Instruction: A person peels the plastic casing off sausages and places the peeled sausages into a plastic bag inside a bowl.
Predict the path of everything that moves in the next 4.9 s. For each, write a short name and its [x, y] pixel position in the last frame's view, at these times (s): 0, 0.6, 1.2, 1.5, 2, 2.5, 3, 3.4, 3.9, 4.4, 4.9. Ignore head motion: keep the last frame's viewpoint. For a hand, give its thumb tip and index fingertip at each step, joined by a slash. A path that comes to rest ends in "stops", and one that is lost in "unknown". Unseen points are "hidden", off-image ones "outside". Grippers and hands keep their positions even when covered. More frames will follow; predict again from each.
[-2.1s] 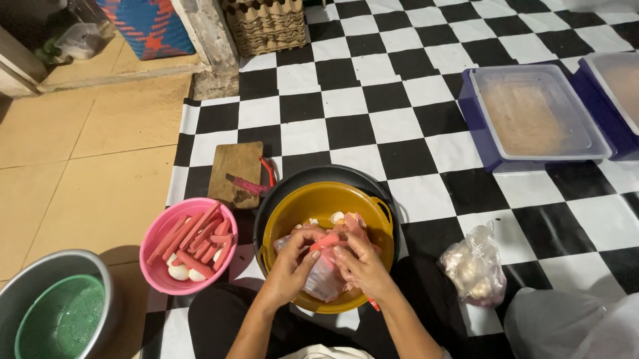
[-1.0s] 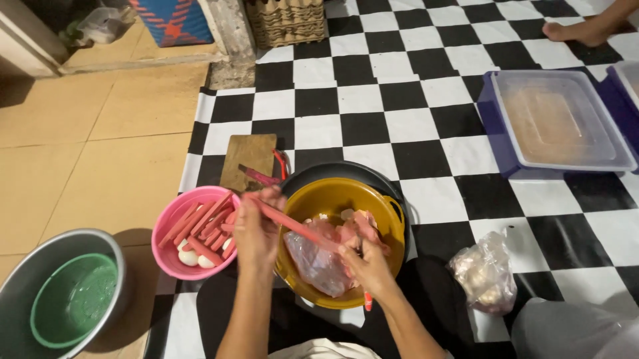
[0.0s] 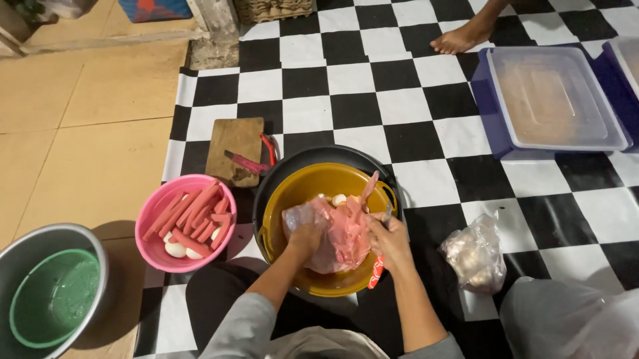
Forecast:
knife with red patterned handle: [378, 263] [379, 266] [379, 263] [374, 261] [380, 263] [387, 266] [395, 269] [382, 274] [365, 280] stops
pink sausage: hidden hidden hidden [311, 228] [321, 218] [326, 215] [306, 231] [325, 219] [327, 233] [331, 230] [328, 219]
clear plastic bag: [310, 233] [317, 234] [318, 243] [337, 262] stops
left hand: [317, 232]/[319, 230] [317, 227]/[319, 228] [311, 232]/[319, 230] [294, 201]/[299, 201] [324, 218]/[331, 205] [329, 219]/[331, 209] [330, 221]/[332, 210] [329, 224]/[335, 221] [331, 222]/[335, 210] stops
right hand: [368, 216]/[366, 221] [364, 220]/[365, 226] [366, 215]/[365, 216] [369, 210]/[359, 210] [338, 236]/[334, 219] [343, 233]/[340, 212] [341, 234]/[337, 215] [361, 220]/[358, 204] [346, 229]/[339, 211] [344, 231]/[337, 209] [350, 227]/[339, 211]

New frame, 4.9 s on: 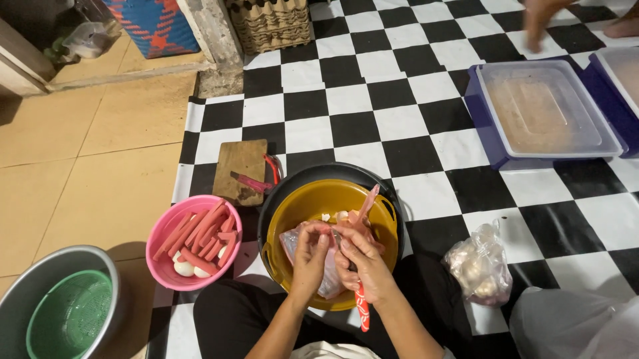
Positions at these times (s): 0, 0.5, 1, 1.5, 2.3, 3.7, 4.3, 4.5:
knife with red patterned handle: [359, 294] [357, 297] [375, 296] [379, 300] [358, 297] [382, 291] stops
pink sausage: [323, 237] [321, 232] [328, 240] [326, 247] [313, 256] hidden hidden hidden
clear plastic bag: [327, 274] [327, 274] [327, 274] [327, 274] [327, 274] [317, 261] [318, 256] [315, 255]
left hand: [326, 239]/[327, 230] [316, 233]/[320, 229] [319, 244]/[325, 241] [318, 248]/[321, 249] [306, 233]/[320, 231] [316, 278]/[318, 269] [333, 257]/[331, 233] [329, 255]/[331, 234]
right hand: [345, 244]/[334, 229] [341, 245]/[332, 234] [348, 253]/[335, 230] [345, 258]/[334, 240] [337, 249]/[328, 236] [358, 244]/[362, 235] [357, 247]/[353, 240] [357, 248]/[352, 241]

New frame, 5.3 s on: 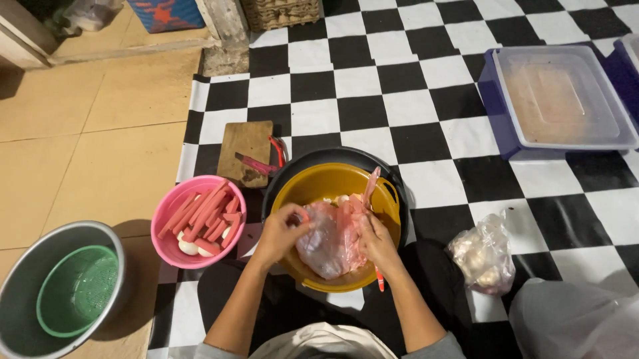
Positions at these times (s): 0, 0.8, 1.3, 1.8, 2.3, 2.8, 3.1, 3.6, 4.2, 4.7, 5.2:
knife with red patterned handle: [378, 273] [394, 275] [405, 277] [375, 285] [372, 284] [370, 284] [368, 286] [373, 286] [377, 286] [391, 293] [394, 297]
pink sausage: [300, 217] [334, 218] [310, 238] [332, 239] [335, 229] [334, 221] [332, 217] [334, 222] [344, 236] [338, 232] [338, 235]
left hand: [313, 231]/[310, 221] [336, 221]/[339, 213] [339, 233]/[340, 222] [334, 223]/[337, 216] [346, 227]/[342, 216] [335, 224]/[338, 219] [332, 220]/[336, 216] [324, 218]/[333, 226] [336, 233]/[342, 234] [330, 227]/[337, 238] [331, 229]/[337, 238]
right hand: [362, 218]/[356, 210] [350, 234]/[344, 214] [351, 242]/[348, 222] [356, 230]/[348, 215] [354, 230]/[347, 215] [357, 231]/[348, 218] [353, 234]/[346, 224] [355, 236]/[344, 217] [355, 237]/[346, 223] [358, 248]/[345, 227] [356, 247]/[345, 232]

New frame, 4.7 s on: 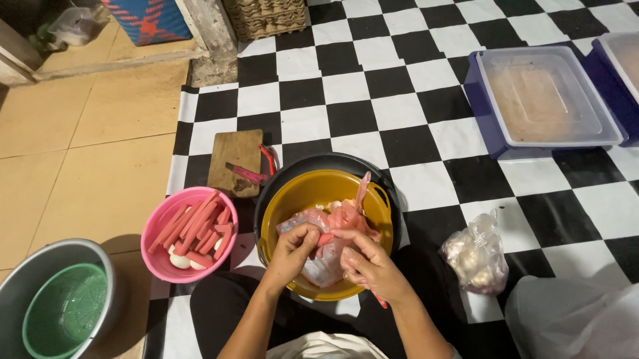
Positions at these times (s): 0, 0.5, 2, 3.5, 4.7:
knife with red patterned handle: [379, 298] [383, 302] [357, 287] [380, 279] [381, 261]
clear plastic bag: [321, 262] [321, 262] [321, 262] [305, 254] [285, 240]
left hand: [317, 234]/[325, 245] [318, 237]/[325, 246] [314, 225]/[321, 218] [329, 243]/[329, 219] [333, 261]/[327, 242]
right hand: [345, 254]/[332, 234] [344, 254]/[332, 239] [341, 236]/[339, 239] [359, 239]/[361, 224] [371, 226]/[363, 220]

